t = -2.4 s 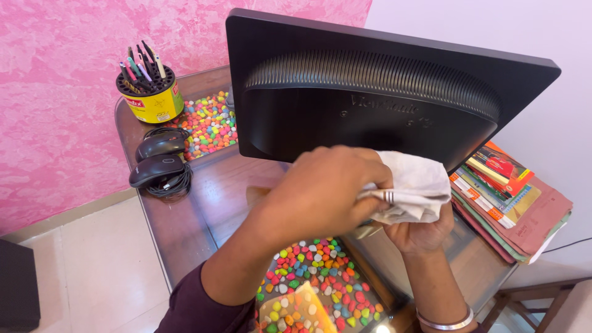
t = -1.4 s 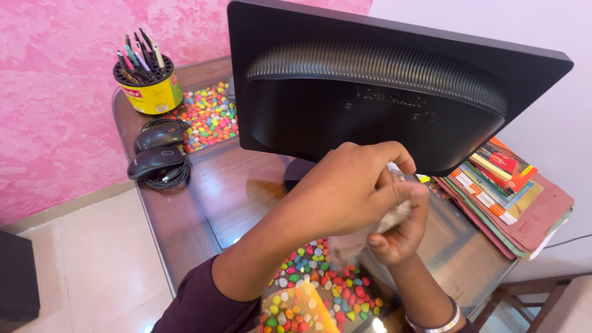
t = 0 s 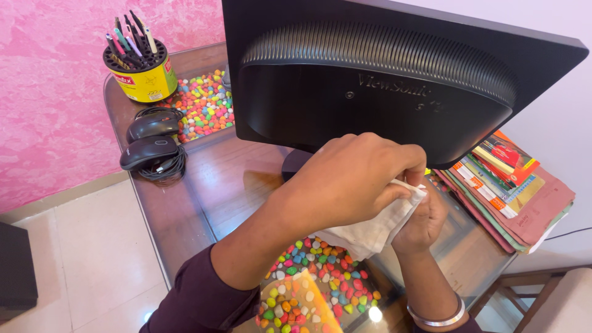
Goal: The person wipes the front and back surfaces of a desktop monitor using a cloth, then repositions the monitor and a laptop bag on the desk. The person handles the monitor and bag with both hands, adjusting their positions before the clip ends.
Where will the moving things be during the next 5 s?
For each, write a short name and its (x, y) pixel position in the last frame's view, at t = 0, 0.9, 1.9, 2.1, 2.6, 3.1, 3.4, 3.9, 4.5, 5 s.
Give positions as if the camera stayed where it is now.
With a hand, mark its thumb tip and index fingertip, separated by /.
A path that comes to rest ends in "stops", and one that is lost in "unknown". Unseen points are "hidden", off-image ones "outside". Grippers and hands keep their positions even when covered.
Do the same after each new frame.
white striped cloth: (377, 226) (380, 205) (366, 161) (371, 171) (386, 196) (397, 176) (403, 143) (312, 21) (168, 52) (374, 72)
left hand: (410, 196)/(411, 177) (375, 181)/(372, 169) (354, 92)/(369, 84) (350, 117)/(362, 110) (405, 160)/(387, 144) (399, 144)/(404, 120) (414, 208)/(453, 168) (282, 51)/outside (142, 31)/(138, 31) (356, 120)/(398, 78)
right hand: (429, 195)/(399, 176) (421, 196)/(411, 183) (370, 205)/(372, 184) (381, 202)/(389, 183) (410, 188)/(415, 176) (401, 179)/(400, 147) (457, 171)/(414, 144) (417, 184)/(414, 152) (404, 171)/(408, 149) (392, 170)/(428, 132)

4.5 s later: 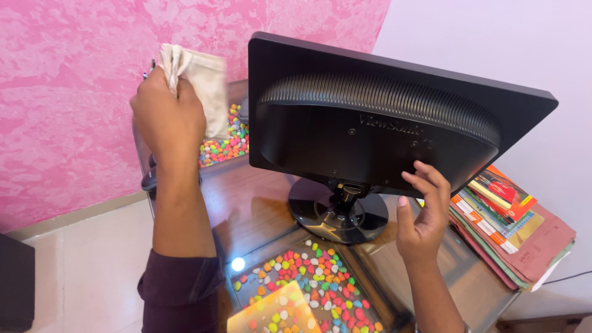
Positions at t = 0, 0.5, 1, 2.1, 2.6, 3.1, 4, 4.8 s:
white striped cloth: (199, 91) (369, 111) (301, 96) (298, 142) (346, 189) (292, 151) (318, 164) (349, 197)
left hand: (180, 74)/(176, 74) (357, 151)/(392, 117) (322, 114)/(314, 83) (299, 162)/(312, 136) (336, 201)/(363, 187) (296, 173)/(313, 143) (313, 184)/(336, 158) (330, 188)/(332, 185)
right hand: (402, 197)/(405, 178) (391, 197)/(421, 163) (382, 199)/(420, 156) (406, 196)/(452, 160) (391, 197)/(428, 161) (393, 196)/(426, 161) (392, 196)/(420, 161) (370, 207)/(368, 201)

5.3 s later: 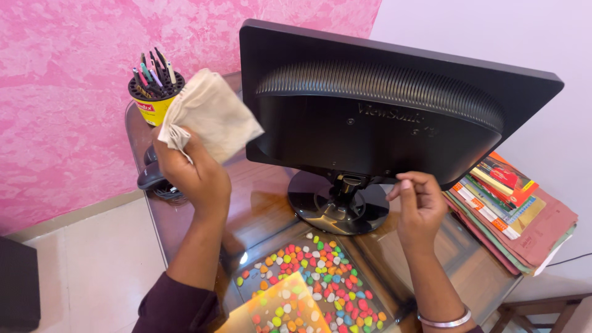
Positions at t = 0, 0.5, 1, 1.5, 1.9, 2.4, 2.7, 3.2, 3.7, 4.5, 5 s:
white striped cloth: (211, 118) (296, 154) (331, 178) (343, 230) (328, 297) stops
black desktop monitor: (385, 113) (385, 113) (385, 113) (385, 113) (388, 113) (384, 114) (380, 118) (374, 136) (342, 173) (266, 169) (256, 161)
left hand: (186, 131)/(188, 129) (302, 174)/(308, 151) (321, 196)/(333, 181) (339, 265)/(334, 243) (320, 185)/(317, 185) (336, 200)/(319, 167) (351, 210)/(327, 171) (393, 262)/(411, 215) (402, 309)/(302, 216) (235, 255)/(193, 198) (215, 258)/(168, 235)
right hand: (405, 181)/(400, 178) (410, 180)/(405, 177) (401, 180)/(396, 177) (419, 181)/(422, 174) (466, 173)/(472, 156) (481, 176)/(463, 166) (498, 193)/(475, 202) (479, 223)/(458, 218) (351, 291)/(349, 271) (300, 260)/(288, 234) (333, 143)/(337, 117)

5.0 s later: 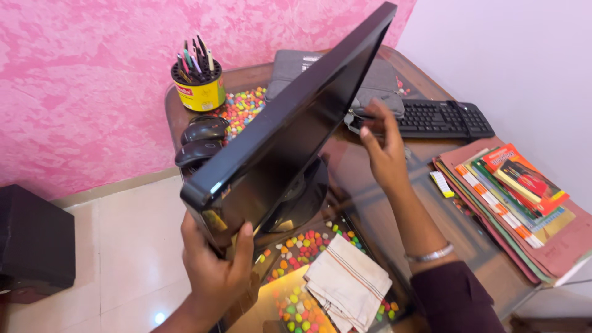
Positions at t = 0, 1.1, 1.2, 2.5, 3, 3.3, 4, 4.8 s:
black desktop monitor: (294, 139) (393, 141) (430, 145) (501, 145) (501, 141) (494, 142) (463, 141) (463, 141)
grey laptop bag: (301, 70) (301, 70) (301, 70) (301, 70) (301, 70) (301, 70) (329, 81) (319, 86)
left hand: (246, 230)/(205, 203) (282, 185)/(288, 176) (316, 178)/(325, 168) (367, 129)/(379, 109) (374, 125)/(384, 102) (374, 139)/(373, 122) (286, 101)/(289, 109) (277, 104)/(283, 114)
right hand: (365, 131)/(372, 105) (477, 141)/(538, 123) (530, 164)/(585, 156) (571, 234)/outside (581, 220)/outside (574, 229)/outside (346, 186)/(343, 163) (347, 192)/(341, 172)

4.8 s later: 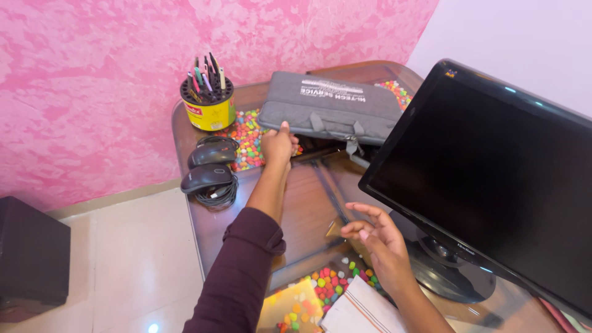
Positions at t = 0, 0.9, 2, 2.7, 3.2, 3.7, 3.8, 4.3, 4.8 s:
white striped cloth: (363, 311) (363, 311) (363, 311) (363, 311) (363, 311) (316, 288) (280, 267) (307, 303) (312, 296)
grey laptop bag: (331, 108) (312, 111) (315, 139) (311, 169) stops
left hand: (285, 123)/(291, 134) (281, 116)/(267, 118) (297, 159)/(293, 153) (302, 213)/(311, 213) (343, 250)/(342, 236) outside/(327, 278) (300, 305)/(288, 252) outside/(320, 301) outside/(325, 298)
right hand: (362, 232)/(354, 207) (358, 236)/(350, 214) (359, 239)/(350, 226) (355, 252)/(344, 248) (371, 236)/(367, 229) (391, 288)/(387, 269) (404, 306)/(400, 284) outside/(376, 325) outside/(378, 320)

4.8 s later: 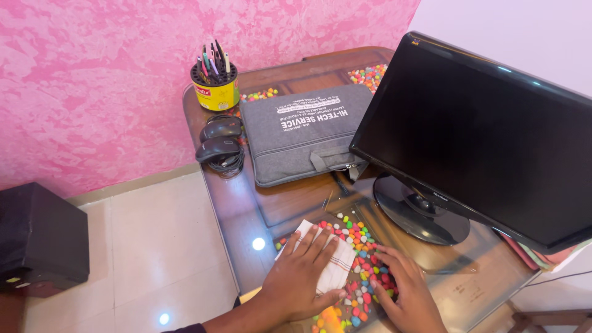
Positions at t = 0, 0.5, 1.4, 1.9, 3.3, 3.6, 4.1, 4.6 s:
white striped cloth: (320, 256) (321, 257) (303, 255) stops
black desktop monitor: (476, 139) (476, 139) (492, 148) (504, 148) outside outside (334, 9) (334, 19)
left hand: (343, 294)/(332, 239) (336, 285)/(332, 239) (368, 151)/(359, 110) (384, 152)/(385, 128) (260, 39)/(245, 15) (254, 40)/(241, 18) (257, 57)/(245, 38) (261, 63)/(249, 44)
right hand: (373, 284)/(379, 258) (376, 286)/(381, 258) (553, 237)/(582, 231) (571, 235)/(588, 229) (420, 21)/outside (401, 28)/outside (386, 49)/(419, 15) (377, 60)/(414, 23)

